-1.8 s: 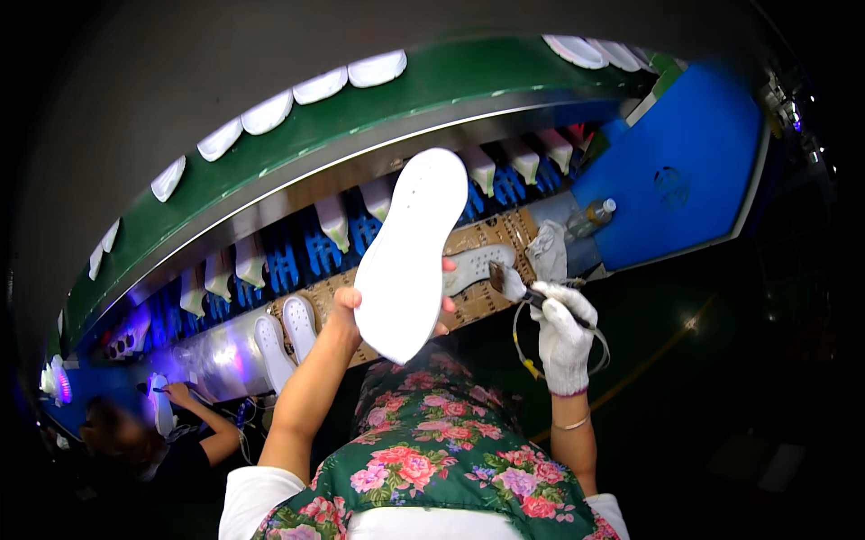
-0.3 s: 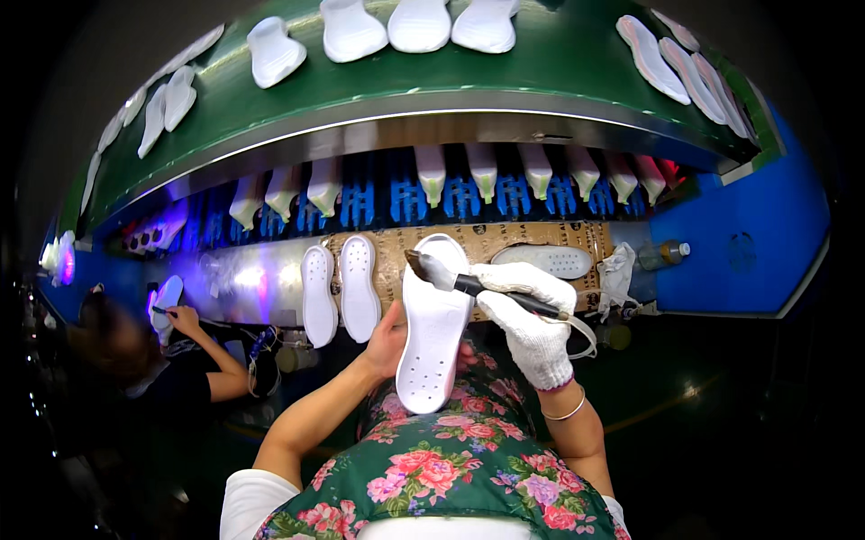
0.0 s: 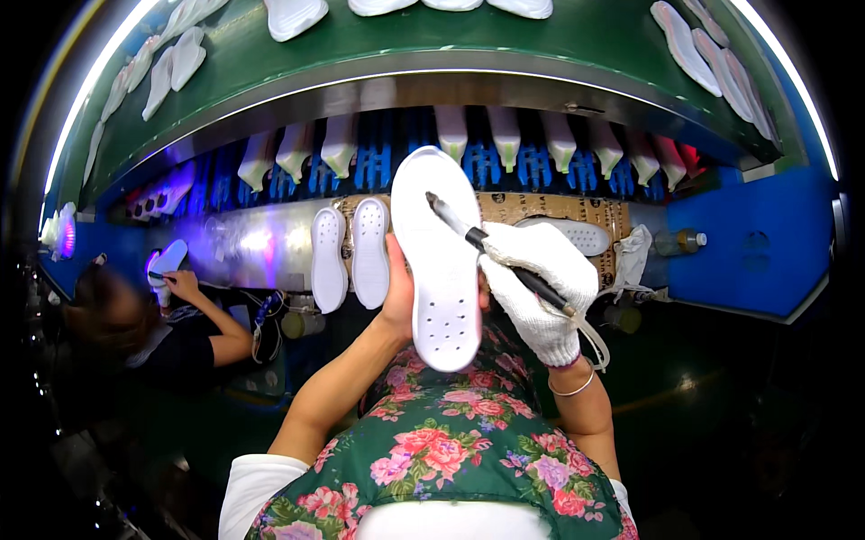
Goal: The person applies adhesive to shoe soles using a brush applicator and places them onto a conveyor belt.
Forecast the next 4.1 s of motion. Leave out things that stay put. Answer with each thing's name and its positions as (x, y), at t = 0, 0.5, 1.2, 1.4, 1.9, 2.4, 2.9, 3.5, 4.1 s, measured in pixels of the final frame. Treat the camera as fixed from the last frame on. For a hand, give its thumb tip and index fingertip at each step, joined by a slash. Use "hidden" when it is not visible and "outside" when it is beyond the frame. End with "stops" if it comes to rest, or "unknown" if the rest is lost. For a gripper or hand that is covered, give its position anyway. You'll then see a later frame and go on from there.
adhesive brush applicator: (495, 254) (463, 266) (460, 272) (429, 301) (438, 294) (445, 319) (451, 312) (462, 316) (477, 308)
white shoe sole: (439, 259) (448, 269) (417, 232) (402, 211) (389, 189) (423, 191) (492, 233) (474, 273) (472, 249)
left hand: (377, 235)/(475, 243) (393, 239)/(472, 235) (354, 215)/(442, 197) (341, 207)/(450, 209) (323, 185)/(432, 187) (358, 157)/(461, 172) (472, 182)/(500, 216) (521, 245)/(493, 249) (496, 204)/(497, 222)
right hand: (492, 265)/(496, 244) (468, 267)/(464, 251) (455, 299)/(446, 280) (444, 311)/(432, 296) (443, 318)/(434, 312) (451, 339)/(439, 320) (459, 338)/(440, 325) (460, 331)/(453, 319) (481, 320)/(476, 303)

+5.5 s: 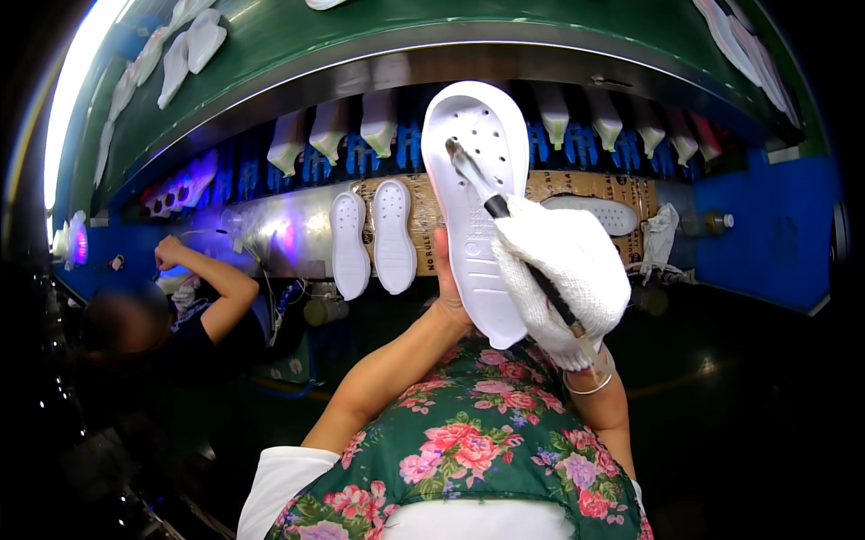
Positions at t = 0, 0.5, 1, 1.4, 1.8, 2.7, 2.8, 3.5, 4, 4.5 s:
adhesive brush applicator: (508, 225) (530, 222) (492, 255) (503, 265) (495, 281) (492, 317) (510, 299) (507, 299) (622, 290) (586, 287)
white shoe sole: (478, 213) (496, 219) (476, 183) (459, 169) (479, 162) (570, 193) (572, 198) (525, 154) (568, 181) (715, 10)
left hand: (418, 223)/(507, 198) (445, 225)/(519, 211) (422, 194)/(506, 178) (396, 178)/(505, 164) (404, 159)/(507, 149) (457, 150)/(563, 183) (443, 153)/(561, 184) (440, 131)/(542, 143) (488, 202)/(569, 171) (722, 76)/(704, 57)
right hand: (513, 254)/(513, 224) (513, 255)/(518, 229) (499, 266)/(498, 248) (500, 283)/(499, 262) (503, 292)/(498, 279) (495, 339)/(490, 325) (511, 320)/(512, 305) (510, 306)/(510, 288) (614, 302)/(621, 281) (587, 287)/(591, 274)

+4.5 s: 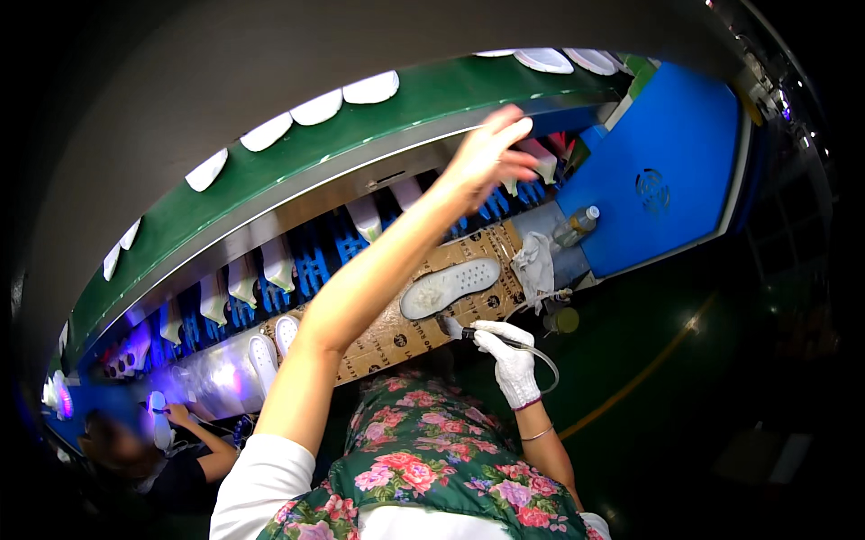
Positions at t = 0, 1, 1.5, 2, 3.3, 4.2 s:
adhesive brush applicator: (478, 335) (364, 351) (323, 330) (311, 344) (309, 399) (328, 408)
white shoe sole: (370, 88) (345, 388) (312, 366) (285, 354) (237, 338) (307, 339)
left hand: (511, 113)/(501, 99) (306, 350)/(353, 338) (290, 354)/(355, 324) (268, 343)/(327, 311) (223, 318)/(287, 300) (304, 291)/(354, 306)
right hand: (479, 334)/(479, 322) (366, 362)/(361, 344) (332, 341)/(318, 331) (327, 362)/(308, 349) (323, 402)/(307, 398) (345, 422)/(323, 418)

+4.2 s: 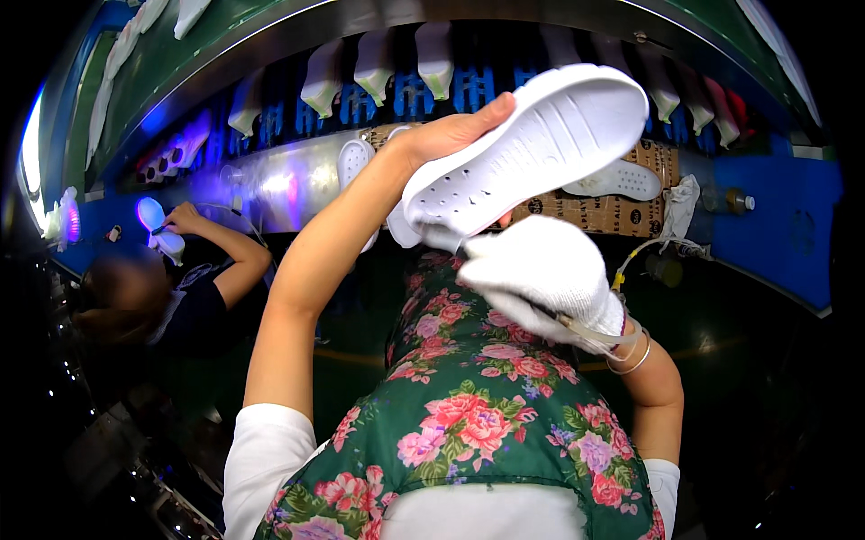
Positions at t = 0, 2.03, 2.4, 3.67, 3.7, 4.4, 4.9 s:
adhesive brush applicator: (480, 262) (572, 210) (554, 211) (554, 173) (555, 173) (518, 234) (518, 270)
white shoe sole: (527, 151) (518, 180) (503, 166) (487, 113) (488, 111) (518, 83) (560, 103)
left hand: (500, 93)/(544, 144) (469, 151)/(510, 149) (435, 176)/(519, 146) (415, 123)/(519, 101) (419, 119)/(528, 104) (438, 74)/(547, 79) (428, 75)/(580, 116)
right hand: (488, 288)/(474, 275) (543, 217)/(545, 198) (557, 225)/(566, 199) (553, 192)/(560, 172) (540, 200)/(545, 181) (519, 261)/(516, 245) (523, 284)/(525, 264)

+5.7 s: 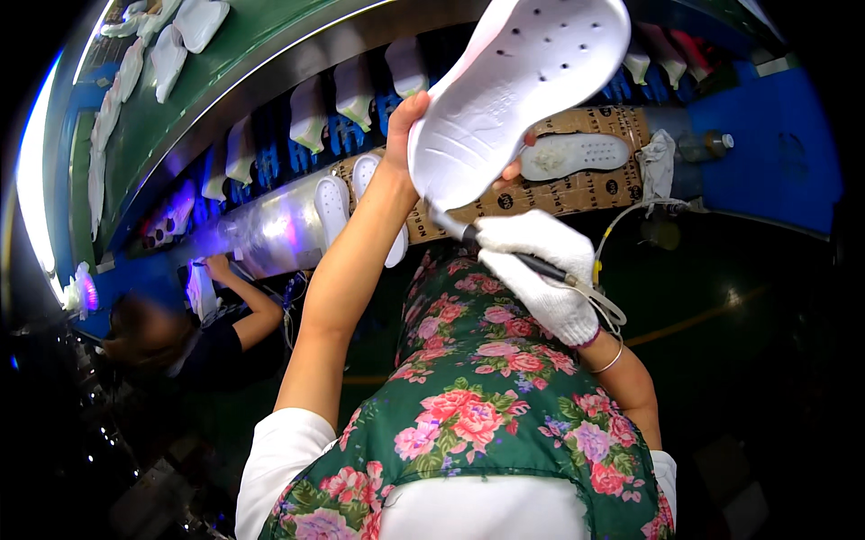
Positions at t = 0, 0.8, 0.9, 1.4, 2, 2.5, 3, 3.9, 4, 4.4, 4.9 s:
adhesive brush applicator: (492, 244) (638, 219) (610, 213) (562, 209) (466, 197) (437, 194) (412, 207) (398, 203) (383, 234) (383, 275) (404, 254)
white shoe sole: (503, 92) outside outside outside hidden hidden hidden hidden hidden hidden hidden
white shoe sole: hidden outside outside outside (426, 242) (415, 210) (423, 201) (366, 173) (359, 169) (336, 157) (366, 134)
left hand: (404, 89)/(519, 94) outside outside outside (365, 159)/(392, 149) (362, 193)/(450, 169) (370, 197)/(449, 169) (303, 181)/(393, 139) (300, 179)/(400, 147) (281, 170)/(385, 142) (293, 135)/(403, 107)
right hand: (495, 255)/(494, 237) (640, 222)/(644, 204) (613, 213)/(613, 197) (566, 207)/(564, 196) (473, 208)/(464, 176) (438, 206)/(433, 176) (410, 201)/(384, 188) (413, 228)/(387, 210) (403, 249)/(374, 237) (398, 282)/(379, 270) (418, 272)/(394, 263)

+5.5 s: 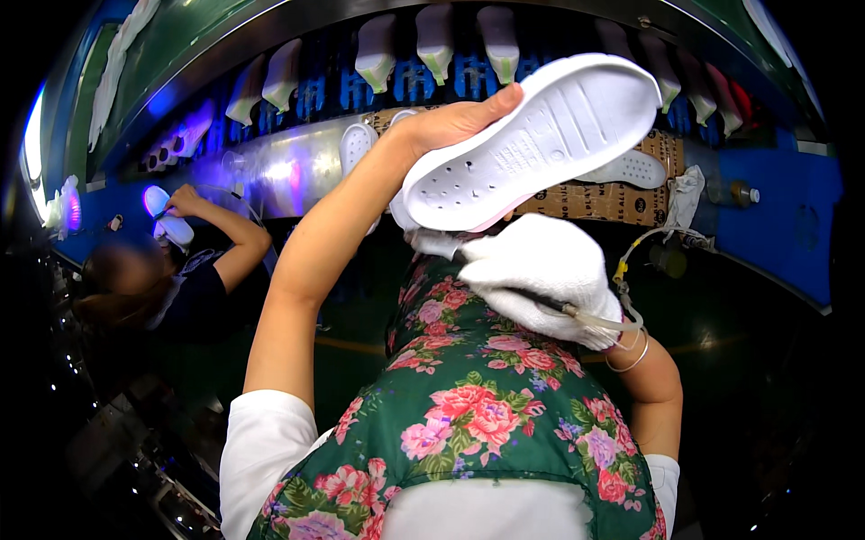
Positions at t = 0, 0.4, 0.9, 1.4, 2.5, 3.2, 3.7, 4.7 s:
adhesive brush applicator: (480, 265) (485, 248) (509, 236) (486, 256) (578, 223) (580, 169) (599, 163) (570, 207)
white shoe sole: (532, 144) (522, 166) (515, 163) (519, 141) (521, 166) (545, 153) (539, 133) (532, 80)
left hand: (513, 81)/(543, 126) (568, 127)/(543, 142) (569, 131)/(533, 135) (554, 89)/(533, 138) (445, 159)/(535, 140) (502, 173)/(563, 165) (494, 139)/(590, 153) (451, 79)/(585, 98)
right hand: (487, 283)/(475, 266) (490, 271)/(478, 254) (508, 262)/(499, 244) (498, 271)/(488, 252) (571, 236)/(578, 217) (570, 202)/(578, 161) (572, 190)/(594, 152) (564, 231)/(571, 211)

